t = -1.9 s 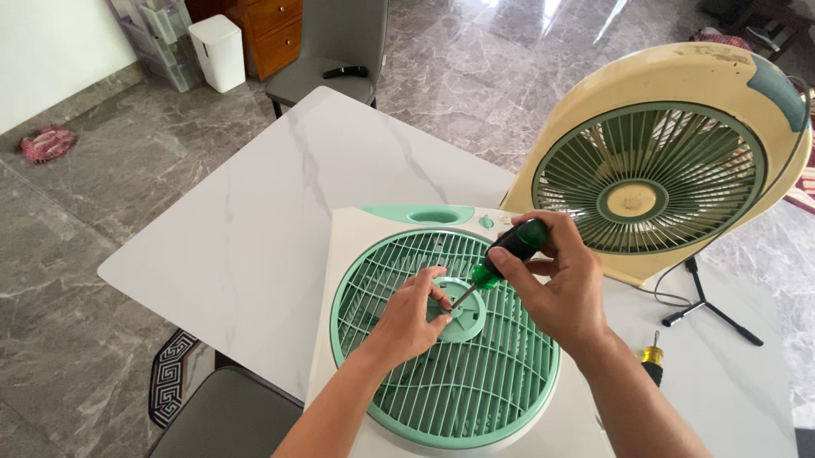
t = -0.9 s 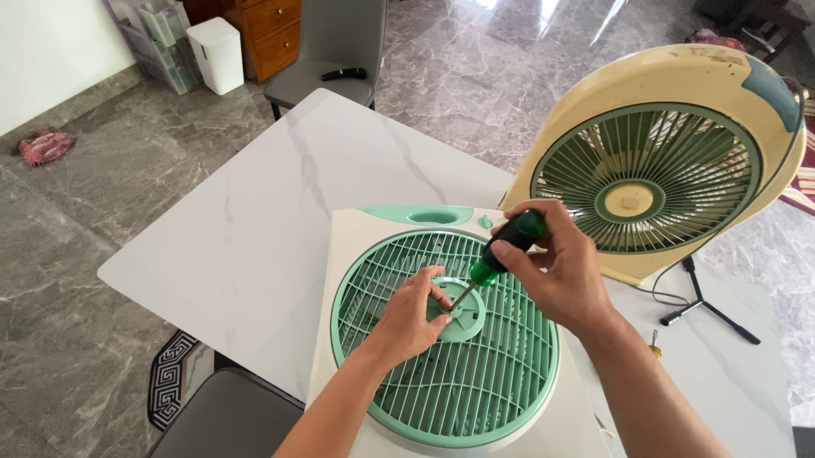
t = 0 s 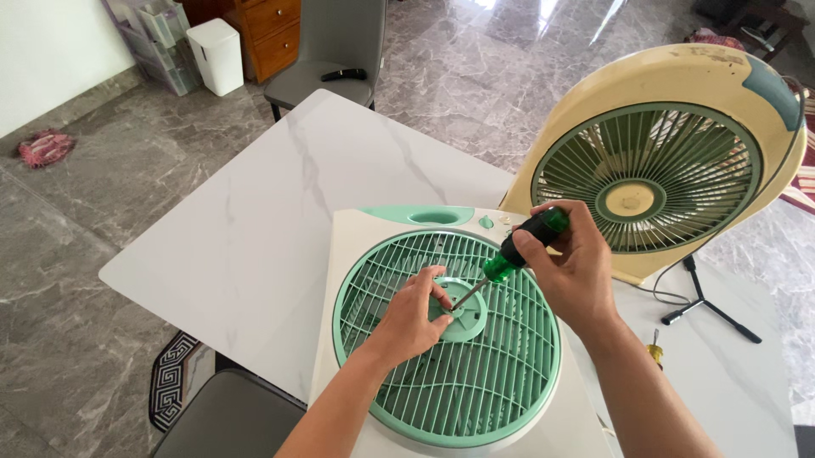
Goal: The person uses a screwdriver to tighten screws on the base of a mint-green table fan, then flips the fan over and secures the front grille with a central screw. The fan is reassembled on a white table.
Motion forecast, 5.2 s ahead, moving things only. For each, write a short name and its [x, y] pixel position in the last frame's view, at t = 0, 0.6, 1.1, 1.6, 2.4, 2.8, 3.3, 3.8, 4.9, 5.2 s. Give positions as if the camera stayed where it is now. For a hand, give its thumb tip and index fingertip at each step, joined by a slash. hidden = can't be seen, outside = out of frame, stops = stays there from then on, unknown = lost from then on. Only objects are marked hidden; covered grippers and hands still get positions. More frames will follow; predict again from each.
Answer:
green and black screwdriver: [511, 256] [507, 254] [494, 252] [484, 258] [488, 264] [486, 266] [494, 274] [488, 277] [475, 281] [482, 277]
left hand: [448, 319]/[443, 272] [449, 319]/[443, 270] [449, 320]/[444, 270] [460, 312]/[462, 289] [457, 325]/[459, 295] [457, 324]/[452, 288] stops
right hand: [520, 234]/[537, 214] [513, 238]/[529, 214] [495, 242]/[504, 201] [490, 237]/[492, 207] [490, 250]/[488, 217] [471, 239]/[513, 234] [498, 262]/[497, 210] [472, 256]/[498, 228] [480, 281]/[473, 231] [478, 261]/[496, 228]

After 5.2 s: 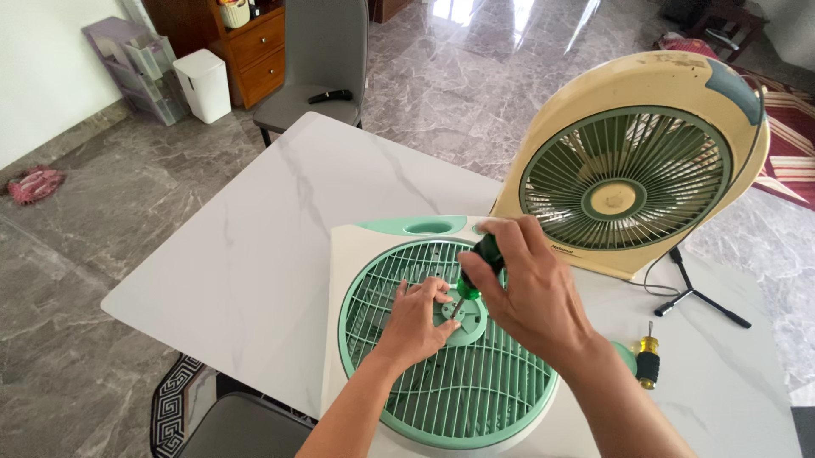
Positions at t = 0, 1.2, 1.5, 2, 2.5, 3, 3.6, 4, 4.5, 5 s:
green and black screwdriver: [475, 272] [477, 268] [477, 266] [490, 275] [486, 268] [485, 267] [487, 272] [510, 262] [500, 263] [495, 268]
left hand: [456, 324]/[445, 291] [450, 324]/[446, 292] [450, 323]/[446, 292] [451, 324]/[451, 299] [450, 324]/[449, 314] [451, 323]/[450, 314] [452, 323]/[449, 310] [451, 322]/[449, 301] stops
right hand: [471, 258]/[485, 227] [481, 262]/[484, 216] [465, 253]/[485, 214] [476, 261]/[498, 237] [475, 258]/[497, 231] [471, 261]/[505, 231] [467, 269]/[508, 255] [510, 239]/[539, 237] [494, 248]/[523, 238] [492, 260]/[509, 239]

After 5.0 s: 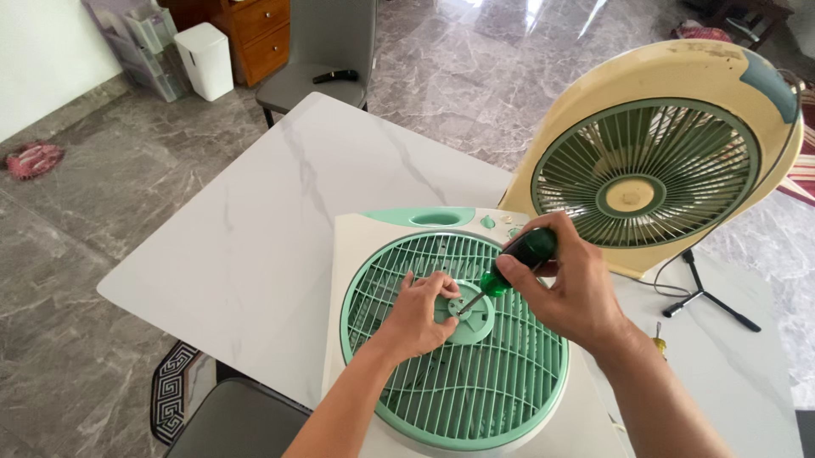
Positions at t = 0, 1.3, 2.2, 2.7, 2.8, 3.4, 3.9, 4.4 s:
green and black screwdriver: [508, 270] [489, 266] [496, 268] [504, 263] [502, 260] [497, 271] stops
left hand: [455, 322]/[452, 295] [453, 322]/[453, 293] [454, 324]/[452, 313] [455, 322]/[453, 309] [453, 324]/[451, 304] [456, 325]/[451, 296] [455, 324]/[456, 310] [456, 322]/[454, 310]
right hand: [505, 261]/[524, 238] [488, 277]/[477, 250] [481, 266]/[513, 223] [503, 258]/[516, 226] [502, 254]/[521, 215] [485, 265]/[525, 240] [485, 266]/[487, 243] [494, 257]/[520, 245]

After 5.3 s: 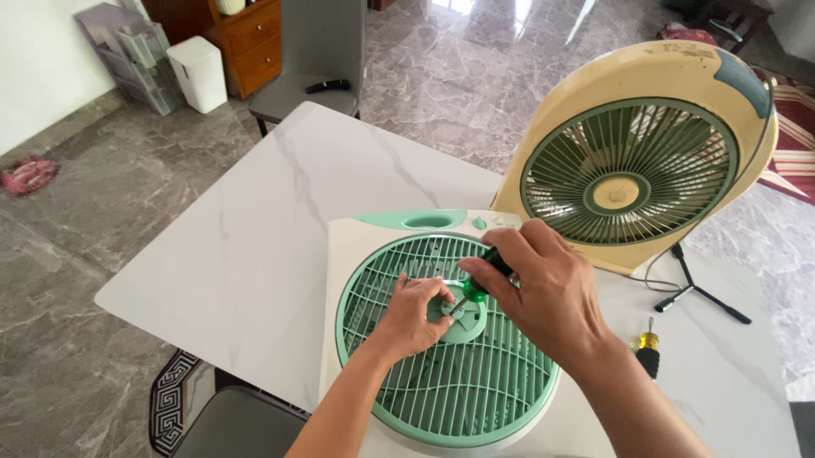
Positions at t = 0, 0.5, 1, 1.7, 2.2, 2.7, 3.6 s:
green and black screwdriver: [484, 277] [477, 268] [527, 236] [670, 297] [745, 363] [733, 354] [661, 300]
left hand: [449, 323]/[447, 304] [447, 319]/[448, 306] [446, 319]/[445, 312] [507, 315]/[508, 309] [607, 361]/[608, 360] [580, 359]/[588, 364] [498, 289]/[496, 282]
right hand: [477, 269]/[490, 237] [465, 262]/[489, 224] [543, 209]/[564, 205] [720, 280]/[717, 284] [770, 352]/[779, 353] [747, 346]/[753, 344] [697, 289]/[694, 280]

